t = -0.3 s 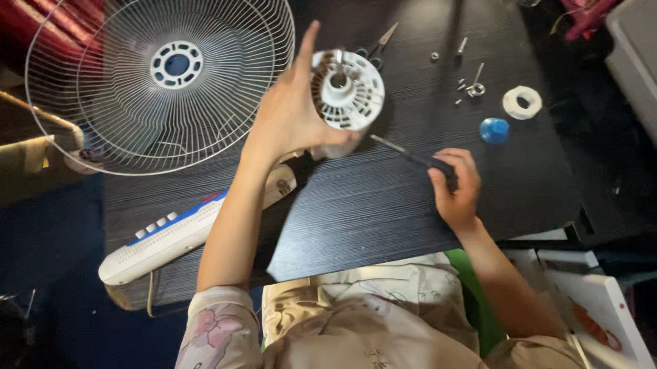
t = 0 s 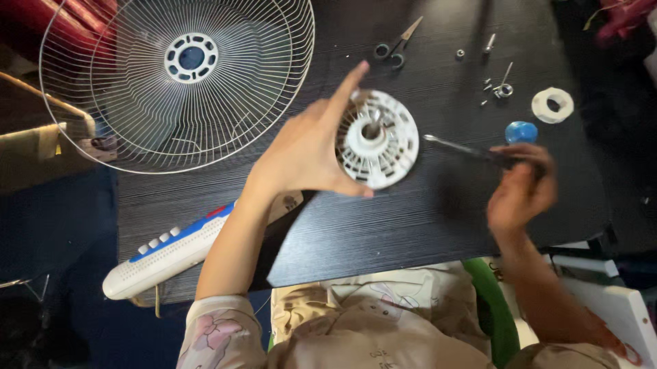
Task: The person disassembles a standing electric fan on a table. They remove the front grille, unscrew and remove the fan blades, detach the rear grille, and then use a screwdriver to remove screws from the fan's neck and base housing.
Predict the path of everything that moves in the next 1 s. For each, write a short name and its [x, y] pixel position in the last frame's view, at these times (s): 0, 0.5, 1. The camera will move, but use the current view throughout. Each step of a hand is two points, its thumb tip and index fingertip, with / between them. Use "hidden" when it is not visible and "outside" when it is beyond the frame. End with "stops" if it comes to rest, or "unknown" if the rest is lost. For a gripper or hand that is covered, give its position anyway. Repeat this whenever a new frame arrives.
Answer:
white fan motor housing with attached control column: [370, 140] [374, 205] [363, 204]
black-handled screwdriver: [485, 155] [479, 142] [431, 145]
left hand: [366, 196]/[357, 64] [355, 253]/[375, 94] [374, 125]/[376, 74]
right hand: [525, 165]/[518, 154] [502, 105]/[493, 141] [427, 116]/[444, 152]

